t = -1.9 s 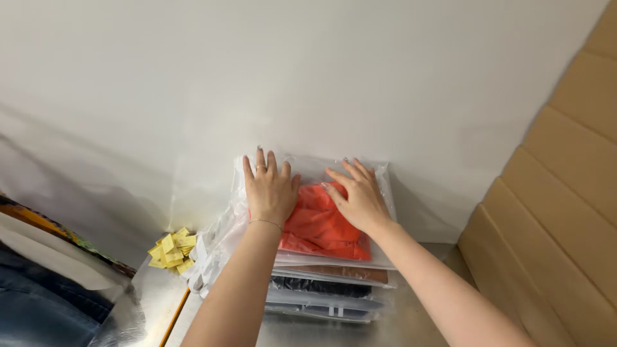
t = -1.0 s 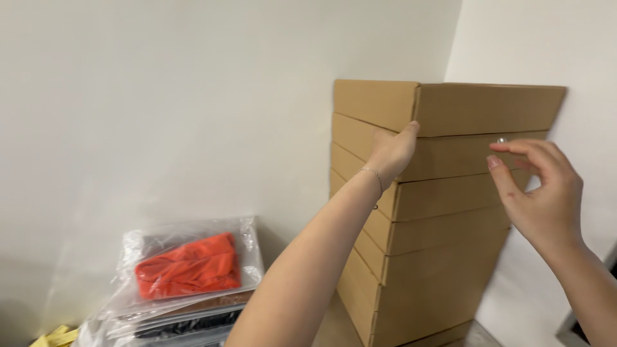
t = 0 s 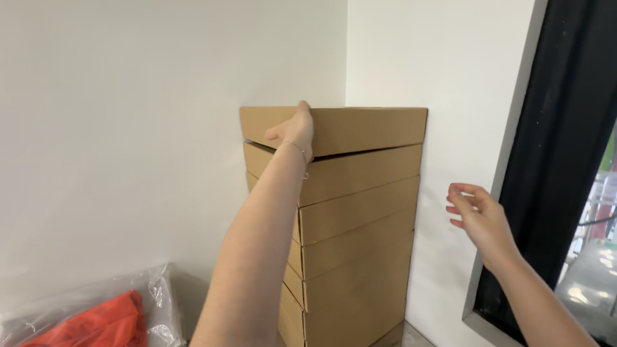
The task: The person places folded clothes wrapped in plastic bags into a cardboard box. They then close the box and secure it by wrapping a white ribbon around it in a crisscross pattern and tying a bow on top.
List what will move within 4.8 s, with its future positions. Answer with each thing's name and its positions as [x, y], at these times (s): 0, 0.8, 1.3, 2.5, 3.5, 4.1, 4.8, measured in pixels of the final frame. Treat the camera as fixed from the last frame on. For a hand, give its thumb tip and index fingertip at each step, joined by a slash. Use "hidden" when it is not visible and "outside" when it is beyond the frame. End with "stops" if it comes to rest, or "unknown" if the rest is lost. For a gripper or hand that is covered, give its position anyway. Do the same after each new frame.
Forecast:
brown cardboard mailer box: [335, 130] [305, 230] outside outside outside outside outside
left hand: [302, 105]/[285, 134] outside outside outside outside outside outside
right hand: [452, 190]/[449, 190] [446, 326]/[433, 303] outside outside outside outside outside

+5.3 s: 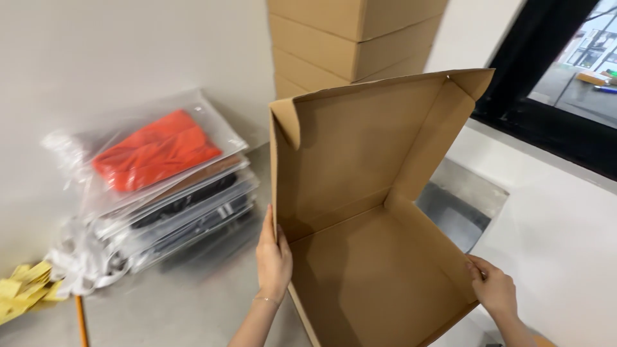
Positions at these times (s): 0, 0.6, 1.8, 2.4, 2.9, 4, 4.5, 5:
brown cardboard mailer box: [362, 227] [395, 181] [401, 150] stops
orange garment in clear plastic bag: [156, 151] [156, 151] [156, 151] [170, 155] [161, 155] [285, 324] [268, 316] [356, 214]
brown garment in clear plastic bag: [193, 179] [193, 179] [193, 179] [193, 179] [203, 180] [235, 302] [249, 300] [268, 299]
left hand: [278, 232]/[268, 207] [341, 183]/[337, 168] [175, 271]/[173, 265] [171, 241]/[185, 236] [136, 210]/[157, 196] outside [183, 310]/[181, 323] [277, 214]/[251, 226]
right hand: [472, 265]/[465, 258] [498, 200]/[487, 195] [254, 158]/[262, 146] [225, 124]/[233, 130] [223, 84]/[228, 92] [369, 310]/[367, 303] [313, 236]/[315, 242] [436, 151]/[434, 150]

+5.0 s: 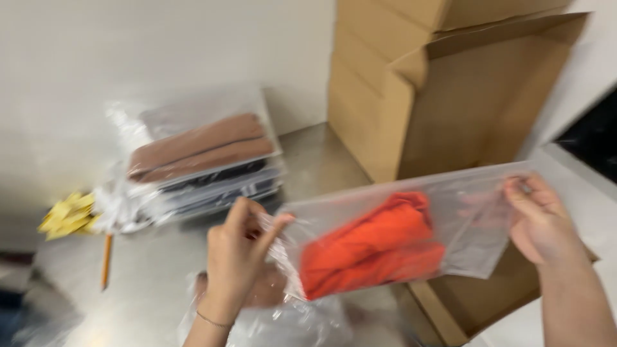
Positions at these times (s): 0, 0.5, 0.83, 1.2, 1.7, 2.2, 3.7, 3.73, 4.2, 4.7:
orange garment in clear plastic bag: [381, 243] [526, 244] [469, 247] [455, 249] [465, 241] [473, 246] stops
brown garment in clear plastic bag: [260, 304] [260, 304] [260, 304] [260, 304] [260, 304] [271, 318] [455, 226] [458, 224] [463, 218] [492, 208]
left hand: [290, 221]/[260, 226] [451, 215]/[434, 224] [445, 250]/[426, 228] [434, 256]/[409, 236] [383, 279]/[384, 264] [197, 321]/[182, 324] [406, 268]/[393, 243] [416, 264]/[397, 236] [479, 268]/[456, 216] [416, 197]/[405, 186]
right hand: [507, 190]/[504, 189] [569, 171]/[564, 171] [490, 214]/[482, 192] [483, 208]/[470, 192] [463, 216]/[456, 205] [329, 301]/[347, 281] [499, 227]/[489, 194] [493, 221]/[485, 191] [450, 229]/[449, 202] [534, 163]/[538, 151]

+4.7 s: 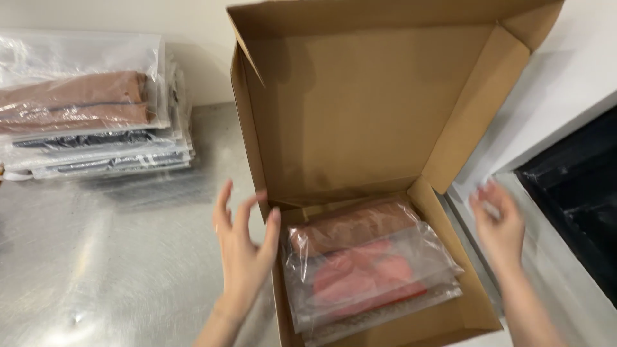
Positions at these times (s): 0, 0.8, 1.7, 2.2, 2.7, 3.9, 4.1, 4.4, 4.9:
brown cardboard mailer box: [366, 188] [426, 292] [387, 279] [398, 209] [362, 149] [359, 158] [369, 177] [370, 236] [312, 244]
left hand: [276, 216]/[268, 199] [272, 309]/[325, 282] outside [248, 268]/[236, 221] [235, 156]/[223, 130] [248, 183]/[240, 141] [257, 242]/[226, 196] [255, 335]/[255, 282] outside/[215, 339]
right hand: [475, 197]/[486, 183] outside/[547, 211] [495, 292]/[483, 302] outside/[542, 170] [490, 115]/[484, 120] [498, 139]/[499, 119] [519, 182]/[521, 159] [517, 270]/[498, 258] [415, 304]/[409, 286]

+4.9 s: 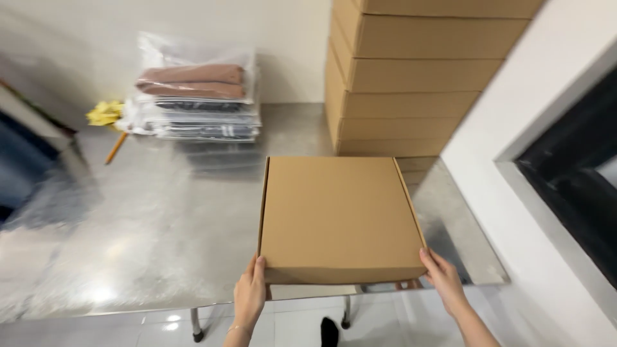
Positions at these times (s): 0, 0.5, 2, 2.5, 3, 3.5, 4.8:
brown cardboard mailer box: [339, 220] [234, 208] [212, 190] stops
white ribbon: hidden hidden hidden [164, 143] [104, 201] [120, 252] outside
left hand: [258, 259]/[264, 254] [139, 260]/[155, 261] [30, 227]/[47, 222] [36, 223]/[53, 222] [92, 250]/[122, 228] outside outside
right hand: [423, 253]/[420, 246] [310, 230]/[310, 221] [143, 144]/[146, 144] [160, 147]/[163, 152] [79, 289]/[91, 289] [137, 295]/[126, 294] outside

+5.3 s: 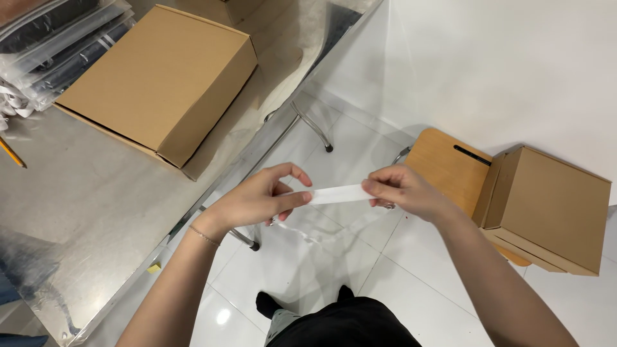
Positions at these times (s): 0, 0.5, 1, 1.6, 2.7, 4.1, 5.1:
brown cardboard mailer box: [162, 87] [162, 87] [162, 87] [162, 87] [162, 87] [185, 89] [166, 101]
white ribbon: [337, 194] [338, 210] [335, 203] [214, 95] [173, 84] [177, 91] [138, 211]
left hand: [308, 197]/[309, 192] [303, 205]/[298, 228] [296, 203]/[290, 224] [124, 144]/[137, 164] [105, 144]/[112, 152] [128, 155]/[131, 148] [97, 189]/[105, 171]
right hand: [363, 185]/[369, 205] [372, 214]/[376, 227] [373, 205]/[375, 220] [309, 56]/[324, 71] [231, 40]/[237, 43] [240, 56]/[241, 61] [239, 56]/[229, 59]

